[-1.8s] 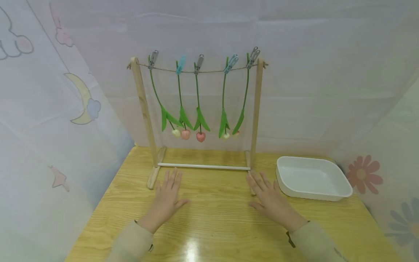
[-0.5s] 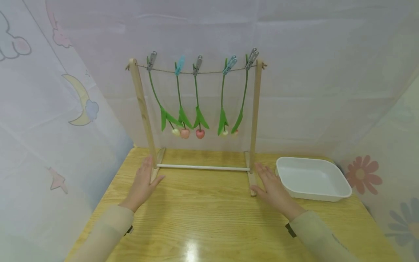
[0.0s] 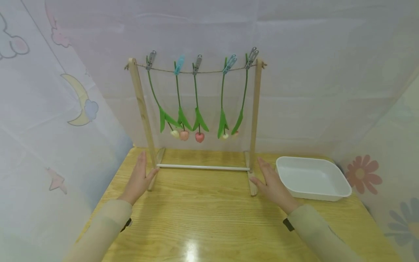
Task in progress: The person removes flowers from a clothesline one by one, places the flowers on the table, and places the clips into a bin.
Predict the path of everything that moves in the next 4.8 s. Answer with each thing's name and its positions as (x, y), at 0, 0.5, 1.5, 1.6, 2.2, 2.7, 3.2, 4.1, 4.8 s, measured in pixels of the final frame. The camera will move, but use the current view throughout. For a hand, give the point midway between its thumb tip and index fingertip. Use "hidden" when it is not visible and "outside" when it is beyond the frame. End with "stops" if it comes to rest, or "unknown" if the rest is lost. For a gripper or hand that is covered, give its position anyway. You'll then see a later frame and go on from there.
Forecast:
left hand: (154, 159) (151, 152) (150, 145) (150, 144) (148, 139) (148, 135) unknown
right hand: (259, 168) (260, 162) (263, 154) (263, 153) (263, 146) unknown

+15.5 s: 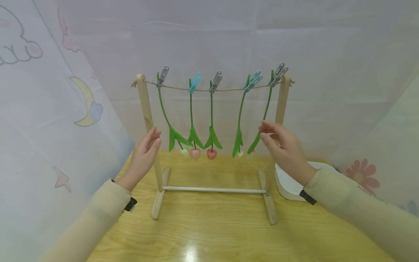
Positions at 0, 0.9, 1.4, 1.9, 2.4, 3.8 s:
left hand: (161, 133) (162, 120) (163, 115) unknown
right hand: (266, 130) (241, 111) (224, 102) (206, 94) (191, 86) (168, 66)

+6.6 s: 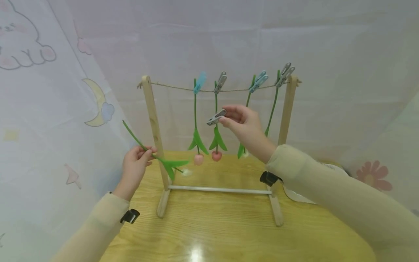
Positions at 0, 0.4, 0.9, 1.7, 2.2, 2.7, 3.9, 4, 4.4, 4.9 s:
white tulip with green stem: (158, 159) (159, 163) (165, 170) (173, 177) (177, 181) (182, 187) (194, 193) (195, 195) (197, 198) (202, 202)
gray clothespin: (217, 117) (225, 122) (233, 129) (241, 136) (247, 139) (253, 142) (259, 152) (259, 152) (262, 154) (267, 158)
left hand: (155, 149) (155, 154) (157, 162) (166, 171) (169, 176) (175, 181) (185, 189) (186, 190) (188, 194) (193, 199)
right hand: (225, 114) (234, 120) (243, 127) (252, 133) (257, 137) (263, 142) (269, 151) (270, 152) (274, 155) (278, 158)

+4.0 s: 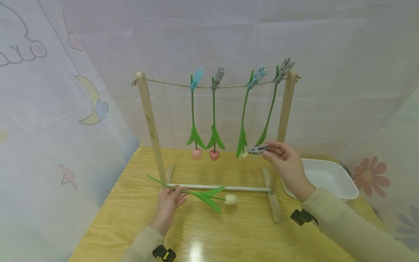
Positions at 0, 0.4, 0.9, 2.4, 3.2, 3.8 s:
white tulip with green stem: (193, 194) (195, 197) (201, 201) (208, 206) (208, 209) (209, 209)
gray clothespin: (258, 150) (261, 152) (266, 156) (280, 168) (293, 171) (300, 169)
left hand: (184, 189) (186, 193) (191, 198) (198, 203) (201, 209) (200, 211)
right hand: (269, 149) (272, 152) (277, 156) (290, 168) (304, 171) (310, 168)

